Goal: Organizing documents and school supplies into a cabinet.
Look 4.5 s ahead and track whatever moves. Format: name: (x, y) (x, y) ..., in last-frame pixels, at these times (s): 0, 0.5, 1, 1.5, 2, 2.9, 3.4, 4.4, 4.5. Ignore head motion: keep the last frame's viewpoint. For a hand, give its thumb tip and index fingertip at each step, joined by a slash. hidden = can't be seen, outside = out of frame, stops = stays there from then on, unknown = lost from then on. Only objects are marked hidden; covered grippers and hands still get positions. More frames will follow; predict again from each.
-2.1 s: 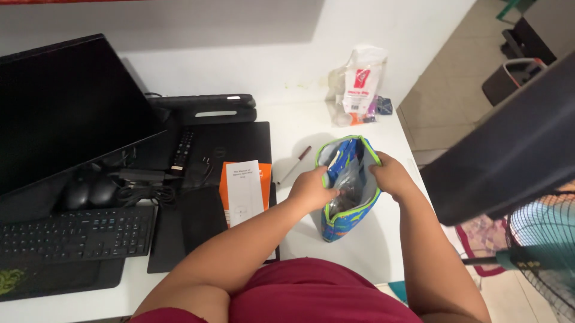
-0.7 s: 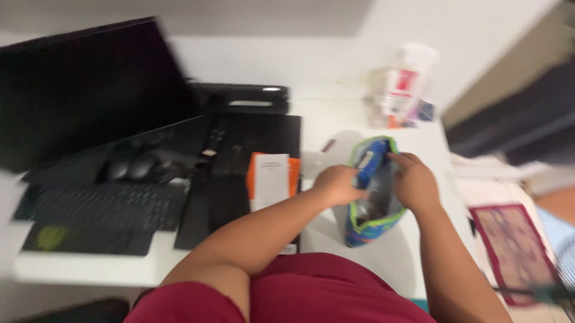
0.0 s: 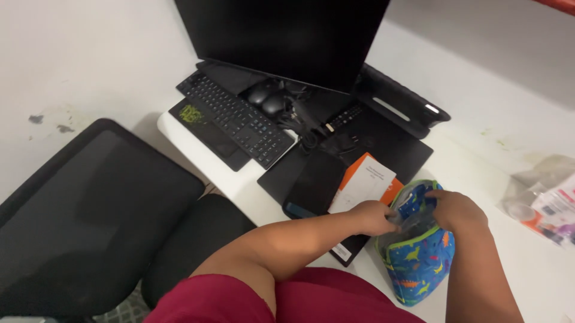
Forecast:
blue dinosaur zip pouch: (416, 244) (442, 247) (501, 292) (511, 300) (513, 312) (506, 320) (448, 274) stops
blue dinosaur marker box: (414, 200) (414, 200) (414, 200) (414, 200) (414, 200) (512, 294) (557, 271) (432, 298) (429, 298)
white marker with brown cap: (439, 215) (439, 215) (439, 215) (439, 215) (439, 215) (439, 215) (439, 215) (448, 208) (470, 212)
left hand: (399, 232)/(393, 214) (409, 231)/(409, 227) (471, 300)/(451, 279) (475, 300)/(464, 293) (478, 294)/(481, 285) (487, 295)/(515, 265) (432, 231)/(432, 225) (419, 214)/(419, 212) (435, 216)/(436, 210)
right hand: (442, 212)/(428, 194) (474, 239)/(463, 212) (515, 313)/(520, 272) outside/(516, 284) (493, 288)/(514, 300) (484, 300)/(514, 317) outside (473, 290)/(472, 283) (466, 288)/(461, 282)

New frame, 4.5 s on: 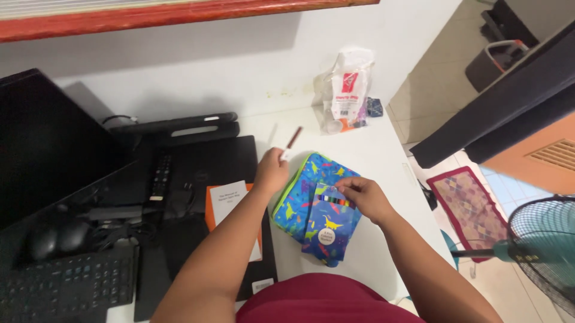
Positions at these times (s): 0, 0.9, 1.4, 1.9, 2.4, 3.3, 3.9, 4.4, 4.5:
blue dinosaur marker box: (330, 223) (320, 212) (308, 215) (309, 216) (306, 208) (302, 212) (292, 224) (308, 227) (308, 227)
white marker with brown cap: (287, 150) (299, 200) (289, 199) (281, 195) (276, 181) (280, 220) (288, 234) stops
left hand: (284, 161)/(282, 155) (313, 181)/(311, 174) (300, 183)/(297, 177) (299, 174)/(296, 172) (297, 171)/(296, 162) (305, 189)/(302, 179) (309, 203)/(309, 189) stops
right hand: (340, 191)/(336, 190) (329, 188)/(334, 183) (316, 191)/(318, 185) (324, 186)/(323, 166) (319, 175)/(319, 162) (318, 181)/(321, 166) (322, 207)/(325, 196) (328, 199)/(323, 195) (330, 198)/(327, 193)

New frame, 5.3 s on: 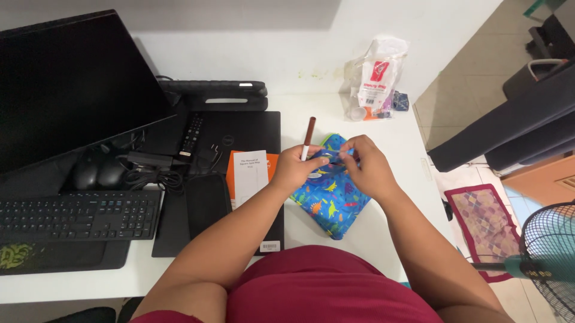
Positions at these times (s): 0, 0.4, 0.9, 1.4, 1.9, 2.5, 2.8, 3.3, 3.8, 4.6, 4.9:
white marker with brown cap: (306, 145) (303, 144) (302, 143) (313, 148) (302, 139) (297, 138) (295, 149) hidden hidden hidden hidden
left hand: (326, 160)/(325, 151) (325, 159)/(323, 150) (322, 157)/(320, 149) (318, 153)/(313, 150) (313, 147)/(310, 149) (285, 146)/(287, 141) (284, 151)/(284, 146) (313, 152)/(308, 150) (311, 158)/(318, 142) (318, 153)/(313, 138) (315, 149)/(311, 146)
right hand: (344, 155)/(346, 151) (337, 153)/(336, 150) (337, 158)/(336, 156) (336, 168)/(326, 164) (341, 155)/(327, 148) (340, 157)/(322, 150) (337, 159)/(321, 159) (328, 162)/(311, 159) (342, 147)/(330, 146) (328, 158)/(334, 133) (324, 161)/(329, 136)

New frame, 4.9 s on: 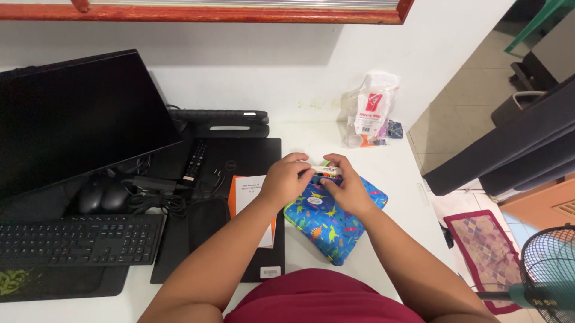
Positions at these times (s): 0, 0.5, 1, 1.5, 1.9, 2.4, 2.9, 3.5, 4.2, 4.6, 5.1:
blue dinosaur marker box: (319, 192) (319, 192) (320, 192) (320, 191) (320, 191) (318, 193) (316, 193) (316, 192) (314, 196) (310, 189) (285, 210)
left hand: (312, 171)/(309, 168) (312, 175)/(310, 173) (314, 178)/(312, 175) (310, 178)/(308, 177) (310, 179)/(308, 176) (308, 179)/(307, 177) (308, 180)/(306, 177) (305, 177)/(303, 176) (304, 175)/(304, 179) (298, 168)/(302, 170) (273, 183)/(273, 175)
right hand: (322, 182)/(326, 158) (324, 178)/(324, 164) (328, 173)/(325, 169) (324, 185)/(322, 172) (327, 177)/(319, 167) (328, 183)/(333, 173) (331, 184)/(332, 177) (331, 183)/(329, 177) (321, 187)/(325, 183) (319, 183)/(322, 180) (292, 171)/(295, 169)

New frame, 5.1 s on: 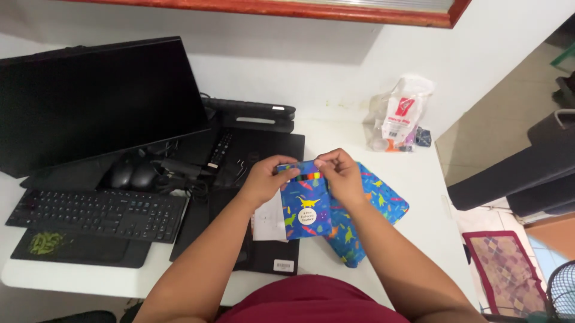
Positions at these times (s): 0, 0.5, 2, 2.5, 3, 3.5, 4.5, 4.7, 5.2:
blue dinosaur marker box: (305, 200) (258, 162) (296, 209) (262, 179) (273, 187) (283, 186) (305, 183) (279, 168) (130, 79)
white paper manual: (269, 218) (269, 218) (299, 205) (276, 186) (279, 194) (286, 192) (304, 186) (271, 170) outside
orange notebook: (278, 192) (278, 192) (298, 203) (296, 206) (308, 189) (313, 184) (316, 184) (285, 168) (90, 53)
left hand: (298, 173)/(297, 165) (258, 164)/(251, 153) (299, 208)/(291, 201) (262, 177)/(252, 169) (267, 177)/(270, 178) (298, 162)/(323, 164) (305, 166)/(296, 163) (279, 155)/(270, 148) (114, 53)/(110, 39)
right hand: (317, 163)/(320, 161) (301, 170)/(307, 163) (313, 212)/(314, 211) (315, 207)/(315, 201) (327, 188)/(327, 179) (338, 180)/(327, 169) (324, 185)/(317, 179) (297, 171)/(295, 162) (186, 81)/(189, 61)

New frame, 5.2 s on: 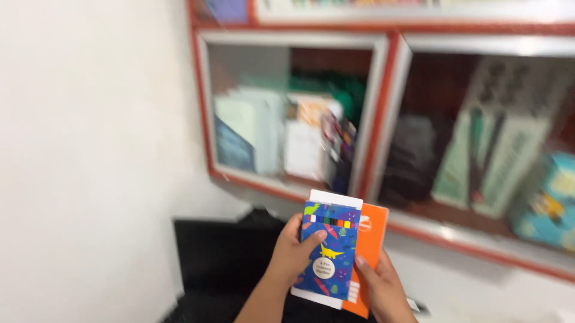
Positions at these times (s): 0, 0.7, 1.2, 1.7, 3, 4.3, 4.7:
blue dinosaur marker box: (326, 250) (244, 183) (234, 190) (229, 182) (383, 321) outside outside
white paper manual: (326, 251) (253, 186) (243, 193) (238, 186) (394, 292) outside outside
orange notebook: (358, 257) (306, 121) (285, 128) (287, 134) hidden hidden hidden
left hand: (325, 232)/(320, 221) (246, 175)/(244, 167) (236, 184)/(233, 174) (229, 176)/(231, 169) (375, 304)/(378, 293) outside outside
right hand: (357, 257)/(356, 239) (311, 126)/(321, 114) (281, 131)/(285, 120) (283, 144)/(286, 144) outside/(386, 319) outside outside

